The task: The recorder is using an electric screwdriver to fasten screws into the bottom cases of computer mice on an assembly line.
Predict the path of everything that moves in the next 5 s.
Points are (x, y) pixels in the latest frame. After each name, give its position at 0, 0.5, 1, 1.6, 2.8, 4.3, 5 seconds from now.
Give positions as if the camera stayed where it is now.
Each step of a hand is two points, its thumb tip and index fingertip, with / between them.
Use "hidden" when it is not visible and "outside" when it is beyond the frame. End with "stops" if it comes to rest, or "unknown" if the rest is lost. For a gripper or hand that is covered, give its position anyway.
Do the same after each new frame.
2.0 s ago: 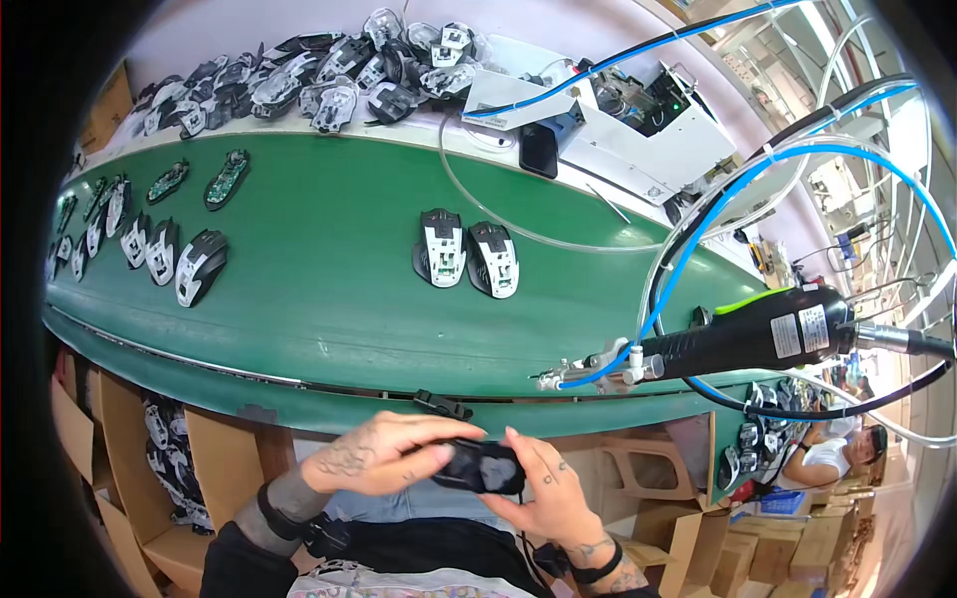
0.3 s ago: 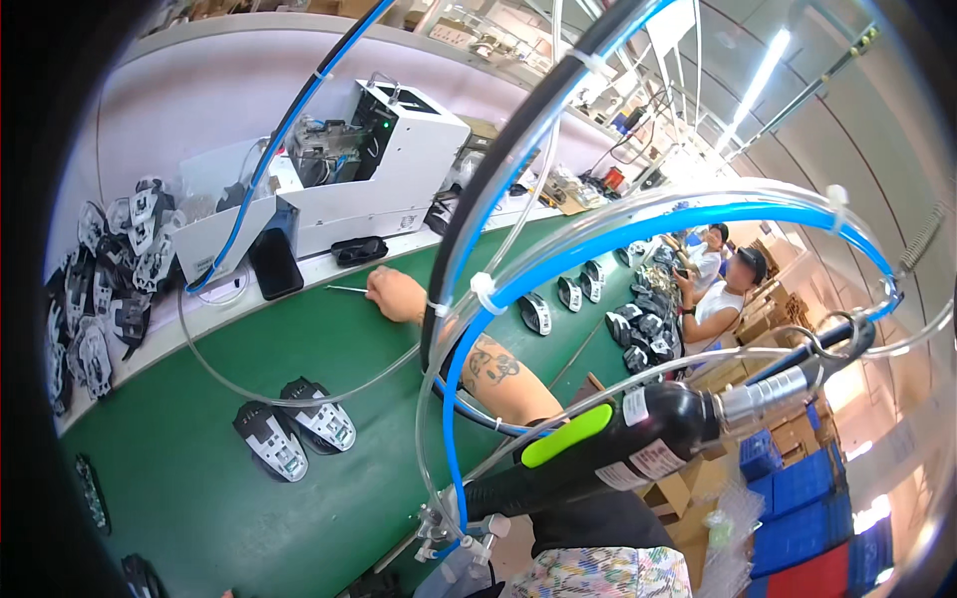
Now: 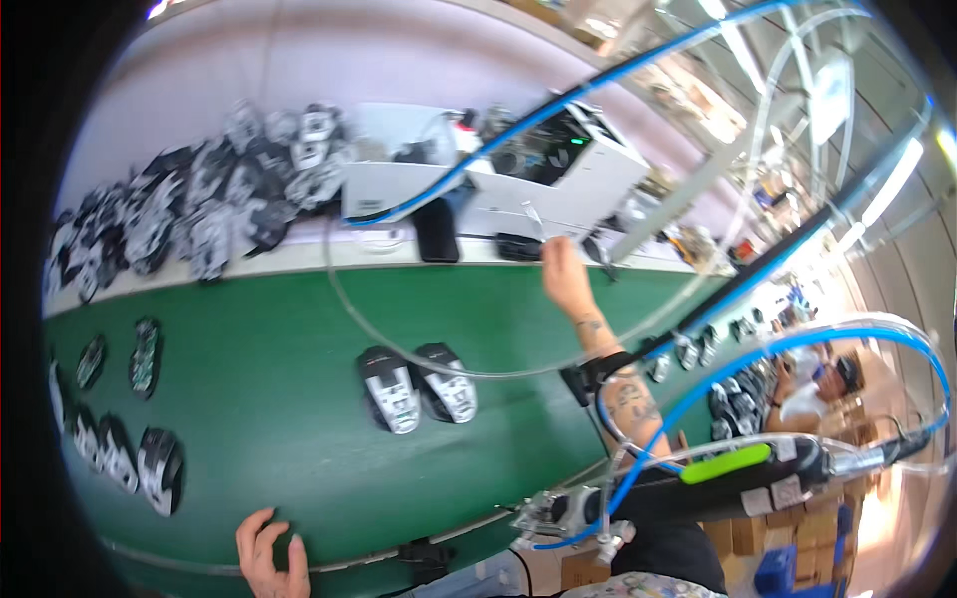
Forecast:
black electric screwdriver with green lever: (718, 478) (718, 478) (718, 478) (718, 478) (649, 365) (603, 370) (581, 368)
thin metal rod tool: (535, 220) (516, 200) hidden hidden hidden hidden hidden
black and silver mouse: (446, 383) (446, 383) (446, 383) (352, 390) (309, 410) (318, 441) (309, 448)
black and silver mouse: (389, 389) (389, 389) (389, 389) (295, 376) hidden (164, 481) (164, 481)
left hand: (292, 548)/(281, 535) (292, 552)/(280, 541) (304, 561)/(285, 539) (353, 413)/(338, 354) (276, 395)/(297, 354) (299, 419)/(317, 375) (296, 428)/(310, 381)
right hand: (547, 244)/(549, 243) (513, 210)/(499, 214) (528, 277)/(525, 277) (751, 437)/(766, 428) (729, 414)/(616, 362) (747, 448)/(624, 334) (731, 444)/(600, 330)

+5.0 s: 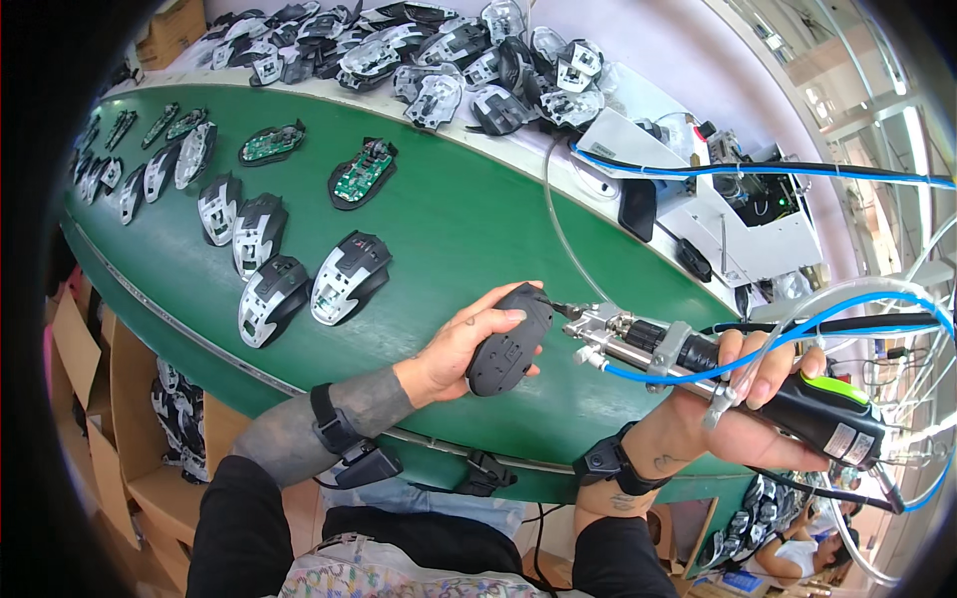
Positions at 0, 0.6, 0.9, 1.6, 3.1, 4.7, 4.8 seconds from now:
black electric screwdriver with green lever: (763, 395) (761, 398) (766, 393) (769, 385) (755, 424) stops
black and silver mouse: (510, 339) (506, 316) (509, 319) (509, 327) (487, 299) (462, 290) (458, 290)
left hand: (521, 318)/(541, 290) (506, 285)/(528, 263) (508, 291)/(533, 265) (525, 299)/(541, 270) (487, 264)/(503, 244) (466, 255)/(485, 234) (465, 256)/(486, 233)
right hand: (825, 478)/(812, 370) (819, 490)/(815, 375) (816, 489)/(809, 376) (821, 486)/(810, 374) (823, 527)/(813, 419) (827, 538)/(821, 394) (829, 541)/(827, 396)

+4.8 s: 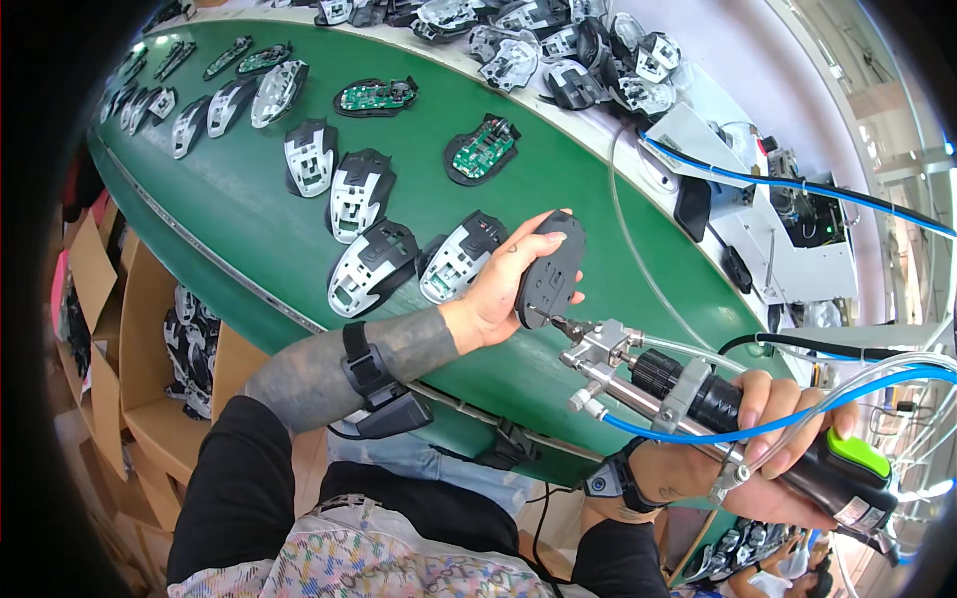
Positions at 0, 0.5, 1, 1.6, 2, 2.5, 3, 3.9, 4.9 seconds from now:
black electric screwdriver with green lever: (770, 434) (820, 474) (792, 455) (828, 464) (819, 434) (820, 423) (819, 434) (793, 462) (788, 477)
black and silver mouse: (549, 271) (613, 337) stops
black and silver mouse: (461, 257) (486, 188) (506, 139) (582, 295) (577, 318) (574, 319) (567, 318) (535, 262) (537, 279)
left hand: (557, 238)/(572, 218) (550, 304)/(559, 244) (516, 168)/(502, 107) (575, 252)/(600, 237) (577, 284)/(603, 262) (580, 287)/(609, 265) (577, 285)/(600, 268) (531, 223)/(557, 199) (538, 241)/(558, 220)
right hand: (837, 535)/(854, 420) (856, 521)/(852, 419) (768, 452)/(788, 406) (843, 468)/(863, 417) (856, 462)/(870, 415) (858, 448)/(865, 408) (857, 466)/(873, 419) (844, 496)/(868, 432) (845, 520)/(877, 439)

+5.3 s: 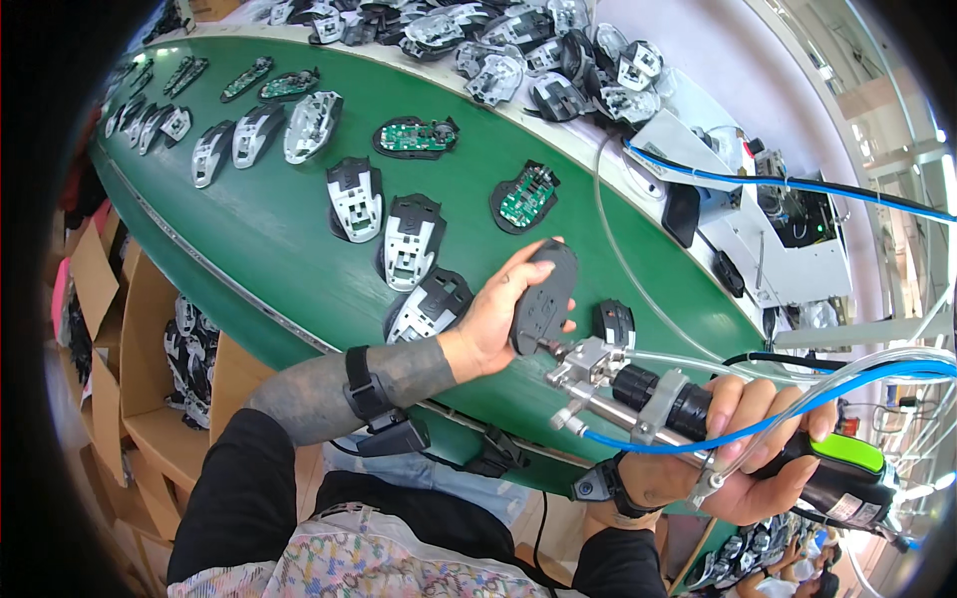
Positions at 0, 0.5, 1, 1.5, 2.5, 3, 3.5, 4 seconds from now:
black electric screwdriver with green lever: (763, 441) (799, 497) (785, 454) (775, 478) (776, 414) (794, 473) (784, 461) (781, 453)
black and silver mouse: (543, 298) (587, 354) stops
black and silver mouse: (429, 306) (450, 312) (550, 201) (554, 222) (549, 228) (582, 248) (574, 257) (566, 267)
black and silver mouse: (410, 241) (410, 241) (410, 241) (410, 241) (410, 241) (410, 241) (450, 210) (494, 180)
left hand: (545, 270)/(563, 247) (469, 358)/(476, 308) (560, 222)/(560, 175) (559, 241)/(578, 203) (536, 245)/(569, 204) (561, 272)/(588, 228) (572, 287)/(594, 239) (480, 225)/(501, 152)
right hand: (815, 479)/(834, 414) (803, 508)/(825, 438) (752, 472)/(775, 410) (747, 477)/(751, 435) (734, 425)/(750, 399) (766, 479)/(780, 430) (756, 460)/(762, 429) (756, 460)/(772, 415)

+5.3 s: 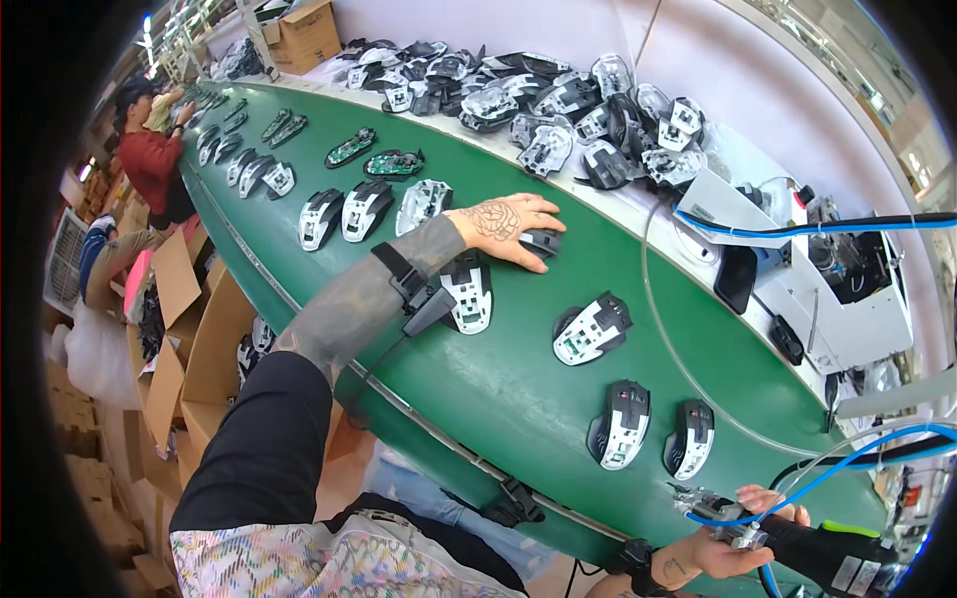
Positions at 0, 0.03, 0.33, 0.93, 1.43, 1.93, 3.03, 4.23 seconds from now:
black and silver mouse: (689, 438) (689, 438) (689, 438) (689, 438) (689, 438) (689, 438) (689, 438) (745, 411)
black and silver mouse: (621, 423) (621, 423) (621, 423) (621, 423) (621, 423) (621, 423) (621, 423) (697, 426)
black and silver mouse: (470, 295) (470, 295) (470, 295) (470, 295) (374, 197) (352, 213) hidden (465, 290)
black and silver mouse: (366, 209) (366, 209) (366, 209) hidden hidden hidden hidden (445, 237)
silver mouse top shell: (423, 205) (423, 205) (423, 205) (518, 61) hidden hidden hidden hidden
left hand: (535, 266)/(559, 225) (536, 265)/(560, 225) (544, 231)/(533, 178) (529, 146)/(479, 88) (413, 211)/(388, 161) (383, 235)/(375, 181) (632, 348)/(614, 277) (491, 282)/(476, 239)
right hand: (769, 560)/(799, 498) (770, 561)/(799, 499) (767, 539)/(794, 486) (769, 546)/(798, 493) (764, 555)/(790, 497) (759, 554)/(788, 502) (677, 482)/(711, 448) (776, 420)/(753, 396)

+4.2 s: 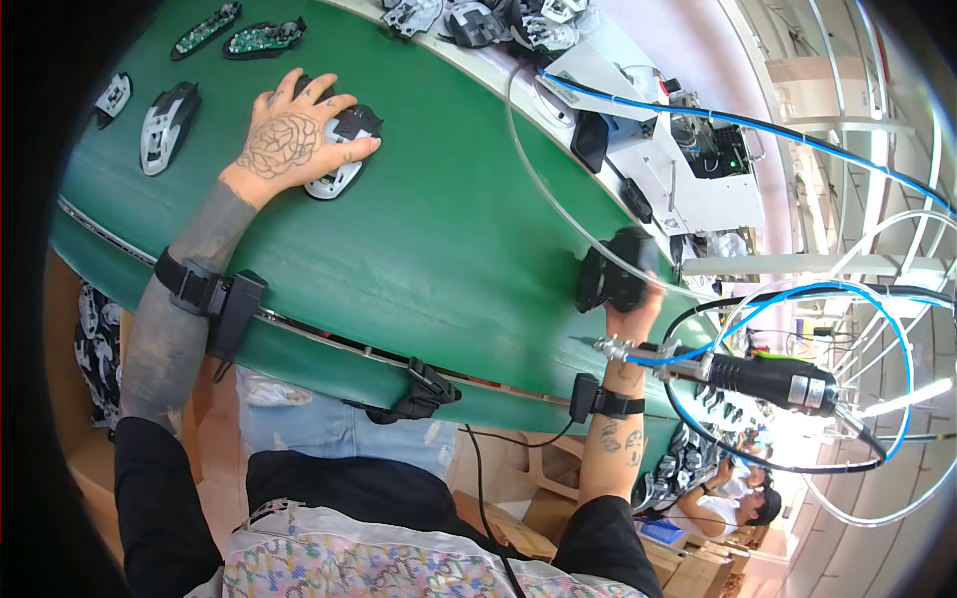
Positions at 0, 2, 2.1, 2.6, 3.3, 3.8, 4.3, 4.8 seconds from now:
black electric screwdriver with green lever: (748, 375) (748, 375) (786, 327) (770, 274) (754, 307) (736, 296) (761, 331) (748, 311)
black and silver mouse: (341, 152) (328, 114) stops
black and silver mouse: (307, 97) (483, 167) (488, 202) (469, 212) (460, 204) (457, 216) (457, 218) (460, 230)
left hand: (361, 145)/(341, 99) (450, 113)/(482, 113) (458, 148)/(487, 136) (466, 179)/(481, 162) (459, 166)/(485, 158) (456, 177)/(487, 174) (462, 179)/(485, 180) (467, 192)/(493, 193)
right hand: (657, 276)/(629, 255) (737, 398)/(784, 376) (748, 342)/(804, 346) (772, 273)/(800, 296) (817, 403)/(808, 266) (802, 392)/(796, 259) (809, 428)/(819, 302) (807, 407)/(812, 277)

